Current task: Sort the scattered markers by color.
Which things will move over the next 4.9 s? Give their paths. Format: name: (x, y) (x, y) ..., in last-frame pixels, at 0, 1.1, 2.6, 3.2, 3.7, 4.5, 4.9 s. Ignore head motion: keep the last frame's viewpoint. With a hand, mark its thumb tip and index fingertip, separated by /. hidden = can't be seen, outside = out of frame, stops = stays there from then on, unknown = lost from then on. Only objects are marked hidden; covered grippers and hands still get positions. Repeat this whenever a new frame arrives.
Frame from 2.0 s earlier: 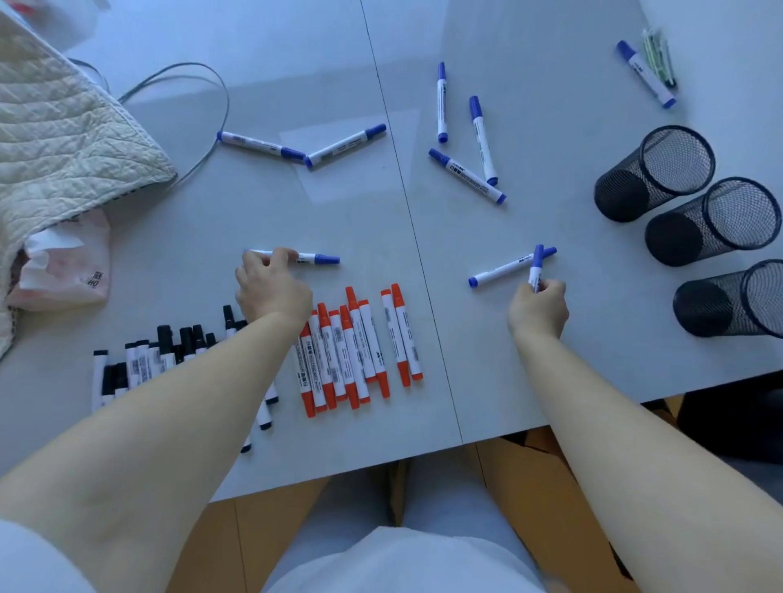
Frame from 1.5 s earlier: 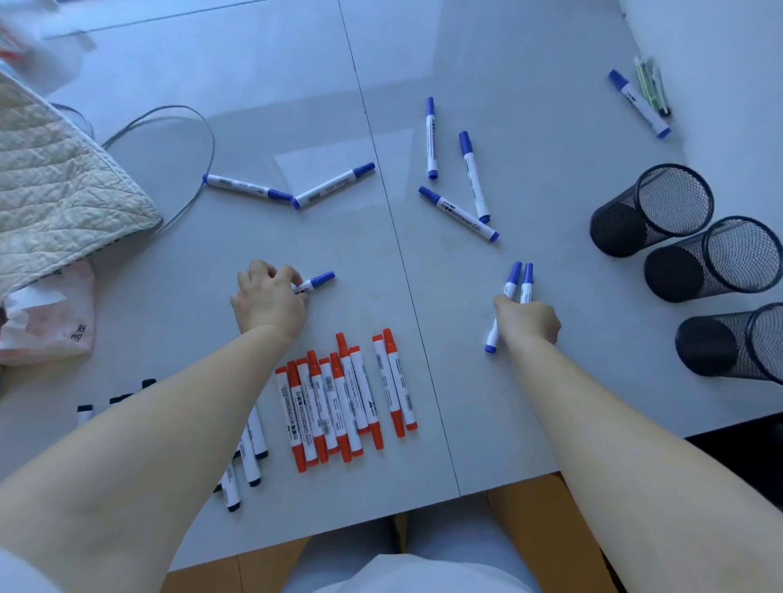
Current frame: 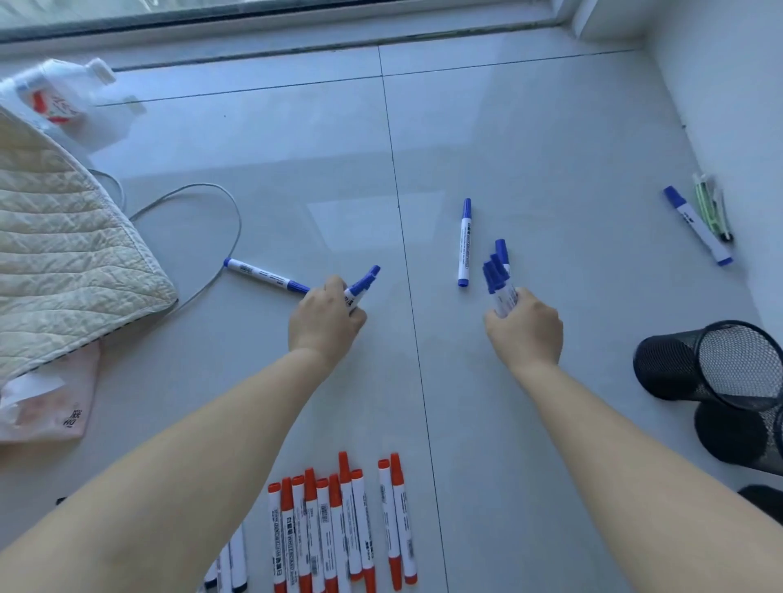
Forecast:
bunch of blue markers: (507, 297) (609, 264) (515, 384) (494, 478) (505, 477) (513, 494) (514, 510)
bunch of blue markers: (346, 297) (439, 247) (455, 400) (466, 508) (470, 527) (468, 530) (474, 548)
left hand: (348, 304)/(339, 300) (432, 245)/(459, 231) (471, 399)/(452, 405) (484, 499)/(454, 500) (469, 506)/(437, 463) (463, 519)/(437, 480) (482, 517)/(445, 476)
right hand: (499, 313)/(509, 315) (609, 260)/(613, 252) (516, 410)/(529, 384) (494, 517)/(506, 518) (507, 496)/(554, 459) (510, 536)/(548, 495) (555, 530)/(574, 479)

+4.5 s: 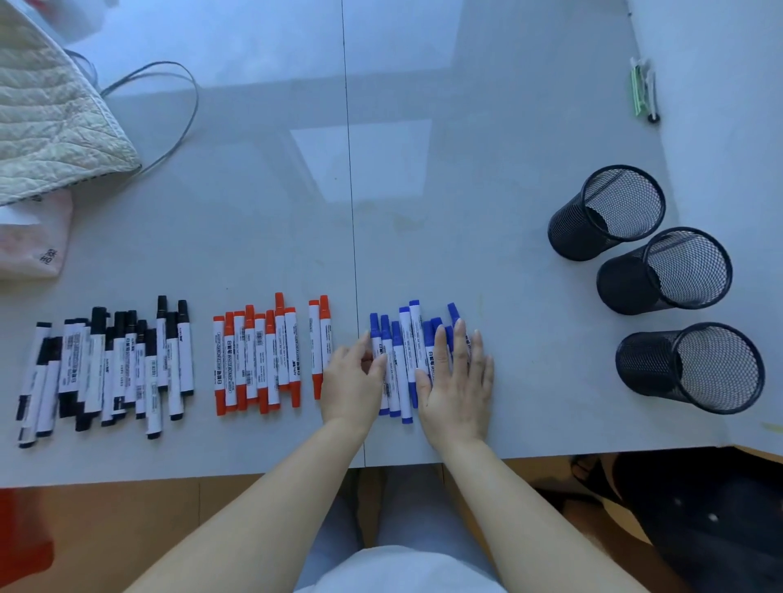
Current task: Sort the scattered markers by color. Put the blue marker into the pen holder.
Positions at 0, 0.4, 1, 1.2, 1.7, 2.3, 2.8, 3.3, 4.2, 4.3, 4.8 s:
black mesh pen holder: (606, 213) (606, 213) (606, 213) (617, 216) (552, 212) (265, 202) (236, 200) (215, 199) stops
black mesh pen holder: (664, 270) (664, 270) (664, 270) (663, 272) (646, 256) (347, 195) (315, 187) stops
black mesh pen holder: (690, 367) (690, 367) (690, 367) (690, 367) (690, 367) (690, 367) (690, 367) (690, 367) (656, 348) (639, 329) (473, 223)
left hand: (379, 348)/(362, 321) (392, 341)/(367, 315) (567, 250)/(595, 180) (595, 249)/(655, 175) (552, 246)/(588, 170) (264, 224)/(255, 152) (229, 224)/(219, 157) (269, 215)/(252, 153) (482, 312)/(476, 272) (470, 313)/(462, 273) (381, 324)/(366, 295)
right hand: (420, 366)/(451, 326) (456, 356)/(479, 318) (640, 287)/(689, 238) (634, 292)/(690, 229) (615, 272)/(675, 214) (325, 218)/(348, 145) (293, 213)/(308, 142) (340, 224)/(373, 169) (636, 352)/(693, 307) (616, 333)/(666, 286) (451, 248)/(469, 189)

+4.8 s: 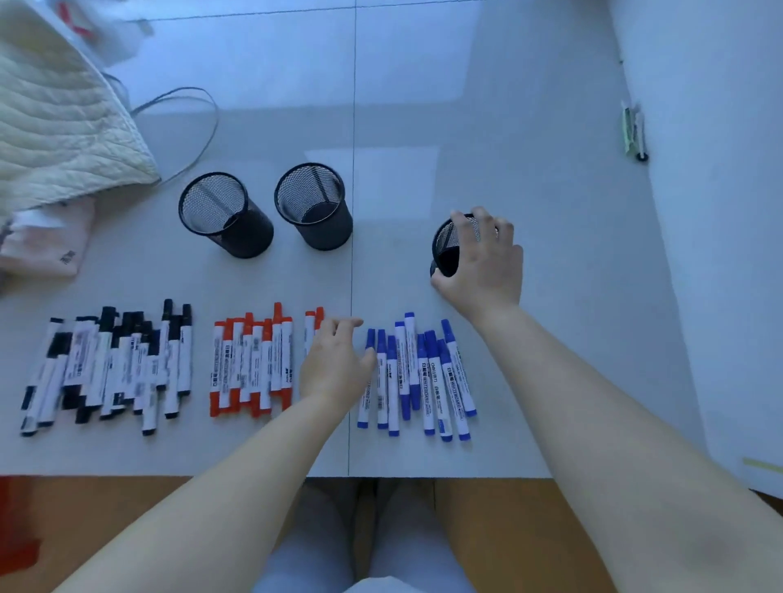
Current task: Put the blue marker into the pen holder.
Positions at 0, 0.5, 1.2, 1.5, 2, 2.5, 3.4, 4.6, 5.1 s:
bunch of blue markers: (449, 381) (449, 381) (451, 373) (456, 373) (460, 362) (504, 303) (503, 205) (462, 270) (462, 270)
bunch of blue markers: (379, 380) (379, 380) (364, 367) (365, 364) (362, 362) (370, 283) (431, 205) (433, 268) (433, 268)
left hand: (369, 340)/(357, 311) (377, 367)/(349, 341) (373, 371)/(354, 357) (367, 370)/(354, 359) (369, 361)/(355, 357) (385, 278)/(380, 287) (447, 188)/(444, 206) (424, 276)/(406, 240) (381, 361)/(382, 332)
right hand: (438, 271)/(457, 216) (439, 300)/(443, 257) (437, 365)/(470, 359) (442, 361)/(471, 362) (453, 363)/(470, 364) (481, 304)/(489, 306) (473, 192)/(460, 206) (499, 289)/(527, 269) (387, 357)/(428, 337)

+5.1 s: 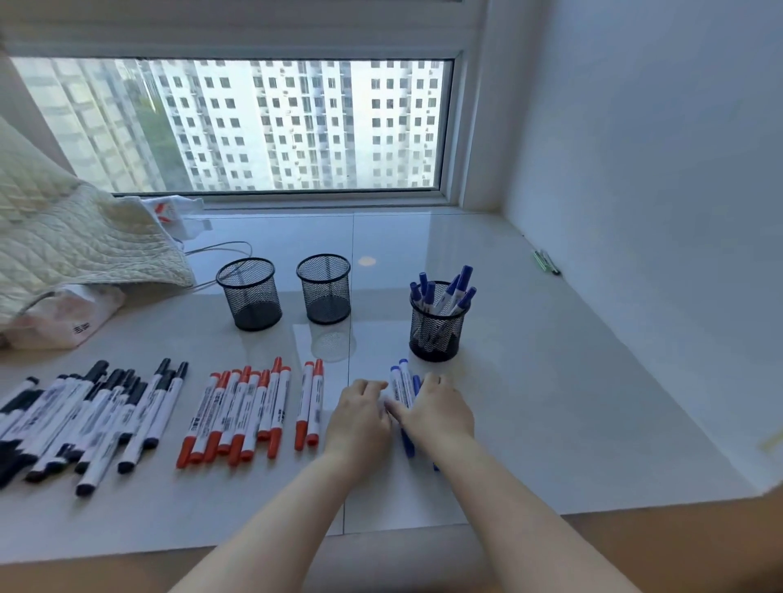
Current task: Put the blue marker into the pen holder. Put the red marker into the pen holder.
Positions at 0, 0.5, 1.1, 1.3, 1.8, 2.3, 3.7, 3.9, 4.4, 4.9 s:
bunch of blue markers: (410, 407) (450, 368) (490, 225) (470, 262) (461, 283) (452, 300) (455, 311) stops
bunch of red markers: (209, 417) (209, 417) (209, 417) (209, 417) (209, 417) (209, 417) (215, 415) (213, 415) (203, 405) (203, 359)
bunch of red markers: (308, 403) (308, 403) (308, 403) (308, 403) (308, 403) (308, 403) (308, 405) (315, 406) (332, 392) (345, 343)
left hand: (382, 398)/(382, 374) (400, 359)/(389, 334) (462, 328)/(430, 300) (460, 325)/(432, 305) (459, 330)/(432, 301) (459, 330)/(432, 302) (217, 395)/(209, 377) (217, 396)/(204, 378) (220, 398)/(186, 377) (216, 349)/(210, 354)
right hand: (389, 393)/(426, 381) (439, 371)/(445, 370) (465, 217)/(468, 229) (455, 249)/(454, 258) (455, 266)/(455, 263) (461, 270)/(448, 275) (284, 383)/(317, 365) (294, 385)/(325, 373) (309, 383)/(329, 387) (321, 340)/(325, 342)

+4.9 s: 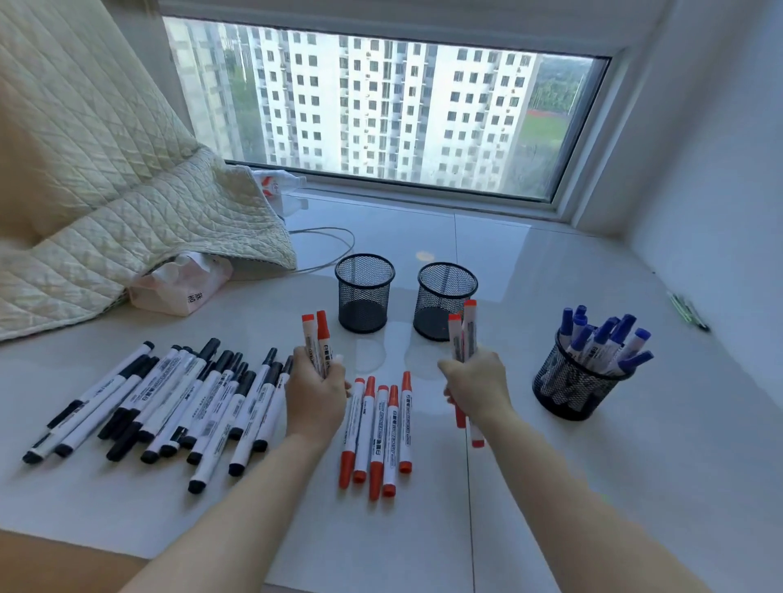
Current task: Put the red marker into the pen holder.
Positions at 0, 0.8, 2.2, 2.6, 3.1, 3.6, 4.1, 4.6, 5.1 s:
bunch of red markers: (319, 359) (382, 289) (446, 321) (445, 327) stops
bunch of red markers: (465, 369) (481, 266) (477, 328) stops
bunch of red markers: (365, 435) (365, 435) (365, 435) (365, 435) (365, 435) (363, 429) (367, 432) (365, 414) (372, 390)
bunch of red markers: (399, 432) (399, 432) (399, 432) (399, 432) (399, 432) (395, 429) (416, 407) (465, 419) (541, 298)
left hand: (335, 352)/(328, 356) (394, 282)/(398, 296) (449, 266)/(435, 269) (434, 271)/(443, 283) (371, 392)/(362, 375) (371, 399)/(345, 375) (384, 412)/(342, 377) (370, 416)/(350, 417) (374, 400)/(363, 398)
right hand: (445, 364)/(452, 369) (461, 254)/(461, 263) (481, 296)/(478, 294) (480, 301)/(486, 286) (429, 381)/(421, 370) (383, 394)/(409, 386) (405, 401)/(418, 394) (455, 425)/(462, 418) (533, 256)/(514, 282)

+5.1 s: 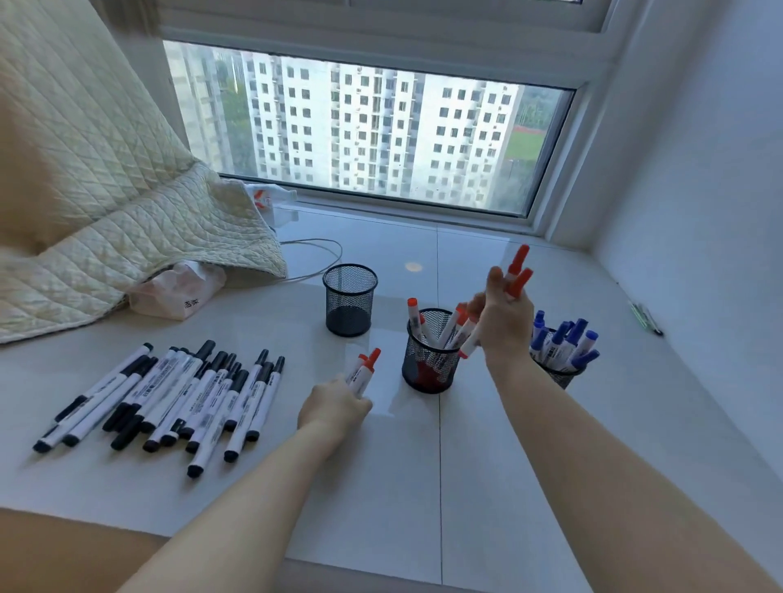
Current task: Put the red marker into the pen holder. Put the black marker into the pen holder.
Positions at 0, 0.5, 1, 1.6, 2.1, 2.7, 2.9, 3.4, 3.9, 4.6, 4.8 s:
bunch of red markers: (354, 386) (367, 358) (402, 294) (409, 305) (423, 326) (423, 335) (424, 343) (444, 342) (469, 348) stops
bunch of red markers: (497, 303) (460, 312) (450, 334) (455, 338) (457, 341) (455, 344) (456, 340) (464, 338) (484, 339) stops
left hand: (356, 396)/(346, 395) (390, 347)/(380, 360) (426, 285)/(422, 296) (423, 288)/(421, 297) (449, 313)/(430, 317) (427, 296)/(430, 305) (423, 312)/(429, 328) (432, 307)/(451, 311) (379, 324)/(397, 327) (228, 392)/(216, 371) (232, 390)/(216, 372)
right hand: (492, 267)/(476, 289) (455, 284)/(442, 299) (451, 306)/(448, 301) (459, 316)/(456, 308) (457, 318)/(457, 312) (456, 320)/(458, 314) (455, 310)/(456, 314) (479, 306)/(466, 307) (412, 328)/(411, 321) (266, 372)/(271, 370) (249, 372)/(279, 362)

